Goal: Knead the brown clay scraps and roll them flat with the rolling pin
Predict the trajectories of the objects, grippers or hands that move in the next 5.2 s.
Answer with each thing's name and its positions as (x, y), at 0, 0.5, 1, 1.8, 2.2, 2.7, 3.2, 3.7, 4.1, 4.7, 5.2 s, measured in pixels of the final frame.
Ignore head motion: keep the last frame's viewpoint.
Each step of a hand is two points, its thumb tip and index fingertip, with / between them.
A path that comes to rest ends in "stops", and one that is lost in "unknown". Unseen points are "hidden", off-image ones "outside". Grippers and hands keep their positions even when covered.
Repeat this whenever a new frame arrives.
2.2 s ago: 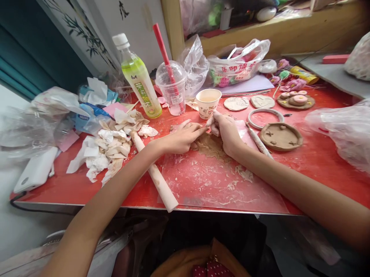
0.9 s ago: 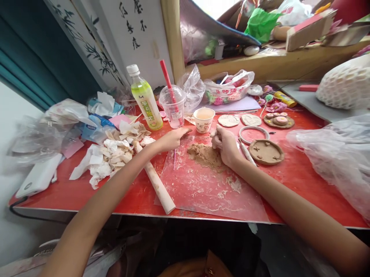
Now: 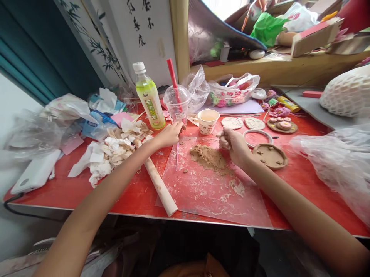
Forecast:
left hand: (177, 135)/(185, 131) (177, 135)/(185, 131) (179, 137)/(182, 136) (172, 141)/(177, 135) (176, 140)/(178, 137) (179, 141)/(181, 136) (200, 165)/(204, 149) (199, 141)/(200, 140) (195, 145)/(197, 148) (195, 144)/(196, 146) (193, 142)/(194, 145)
right hand: (223, 129)/(222, 137) (223, 129)/(220, 136) (223, 129)/(217, 137) (222, 130)/(218, 139) (221, 130)/(217, 140) (220, 131)/(216, 141) (214, 135)/(211, 145) (215, 134)/(211, 145) (215, 134)/(210, 145) (216, 132)/(212, 144) (203, 140)/(202, 153)

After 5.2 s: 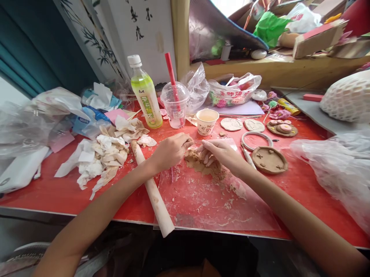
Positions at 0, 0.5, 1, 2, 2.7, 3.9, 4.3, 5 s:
small brown clay lump: (188, 148) (187, 145) (185, 144) hidden (183, 139) hidden (193, 142) (186, 141)
left hand: (191, 143)/(192, 146) (188, 143)/(191, 135) (186, 142)/(185, 142) (194, 149)/(197, 136) (179, 142)/(188, 142) (188, 152)/(198, 151) (194, 147)/(203, 137) (193, 145)/(196, 143)
right hand: (201, 142)/(199, 155) (186, 160)/(186, 157) (189, 153)/(194, 154) (200, 139)/(196, 128) (207, 132)/(196, 135) (217, 129)/(207, 136) (205, 135)/(197, 144) (205, 134)/(197, 144)

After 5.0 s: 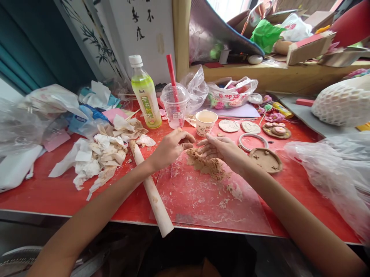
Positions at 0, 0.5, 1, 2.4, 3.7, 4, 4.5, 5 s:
pile of brown clay scraps: (207, 165) (207, 165) (207, 165) (197, 159) (203, 165) (204, 162) (204, 162) (207, 167)
left hand: (193, 145)/(196, 144) (192, 139)/(192, 142) (184, 142)/(188, 147) (185, 133)/(190, 138) (200, 153)/(207, 140) (179, 140)/(192, 134) (192, 144)/(198, 135) (200, 155)/(207, 143)
right hand: (205, 135)/(196, 145) (207, 133)/(202, 145) (208, 132)/(200, 145) (192, 162)/(190, 147) (198, 145)/(191, 146) (203, 146)/(197, 141) (203, 142)/(200, 147) (198, 146)/(189, 157)

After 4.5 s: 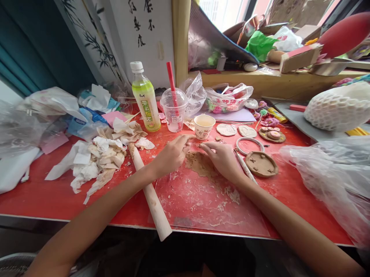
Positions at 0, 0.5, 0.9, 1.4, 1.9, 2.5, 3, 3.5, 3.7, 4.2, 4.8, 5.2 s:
small brown clay lump: (181, 141) (181, 142) (181, 142) (186, 142) (185, 141) (187, 141) (182, 142) (189, 145) (198, 149) (195, 149) (205, 153) (203, 156)
left hand: (191, 147)/(197, 139) (199, 158)/(205, 146) (181, 143)/(190, 145) (190, 143)/(195, 139) (188, 144)/(192, 144) (192, 147)/(195, 140) (184, 137)/(188, 143) (196, 144)/(201, 139) (202, 145)/(211, 144) (201, 149)/(206, 147) (194, 138)/(216, 153) (198, 142)/(211, 158)
right hand: (202, 145)/(198, 150) (197, 149)/(187, 160) (200, 151)/(214, 166) (213, 142)/(219, 151) (197, 156)/(195, 145) (196, 155)/(194, 152) (207, 142)/(207, 152) (210, 138)/(194, 154) (203, 143)/(190, 150) (201, 142)/(197, 146) (192, 155)/(193, 152) (203, 146)/(209, 161)

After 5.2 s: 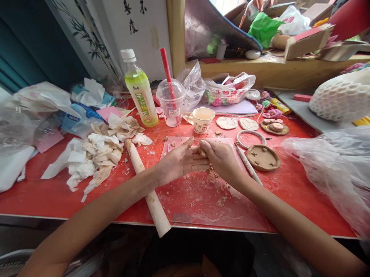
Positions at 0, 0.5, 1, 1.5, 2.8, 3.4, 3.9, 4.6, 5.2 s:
gray clay sculpting tool: (248, 164) (248, 164) (248, 164) (248, 164) (227, 137) (241, 126) (221, 135) (220, 142) (230, 160)
small brown clay lump: (202, 151) (188, 155) (184, 142) (177, 135) (185, 149) (173, 137) (172, 136) (171, 135) hidden
left hand: (195, 136)/(210, 152) (195, 138)/(205, 143) (188, 134)/(189, 136) (183, 129)/(186, 136) (199, 149)/(198, 155) (179, 137)/(182, 138) (170, 136)/(177, 135) (167, 137)/(172, 138) (163, 137)/(168, 140)
right hand: (202, 140)/(208, 156) (223, 124)/(189, 137) (230, 121)/(190, 130) (235, 120)/(229, 128) (257, 117)/(250, 126) (257, 112)/(263, 119) (238, 120)/(236, 124) (231, 131)/(231, 138) (233, 162)/(228, 162)

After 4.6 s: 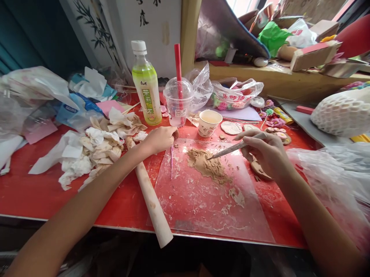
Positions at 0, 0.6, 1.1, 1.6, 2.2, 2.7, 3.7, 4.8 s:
gray clay sculpting tool: (232, 148) (240, 168) (239, 192) (230, 190) (222, 189) (216, 190) (205, 184) (202, 165)
pile of brown clay scraps: (208, 165) (208, 165) (208, 165) (208, 165) (208, 165) (208, 165) (205, 164) (205, 158)
clear plastic work sheet: (209, 190) (209, 190) (209, 190) (209, 190) (209, 190) (209, 190) (210, 189) (211, 183)
right hand: (242, 138)/(242, 145) (242, 170)/(235, 169) (256, 207)/(240, 189) (243, 205)/(231, 188) (226, 199)/(216, 182) (223, 199)/(211, 182) (217, 192)/(202, 174) (206, 173)/(199, 160)

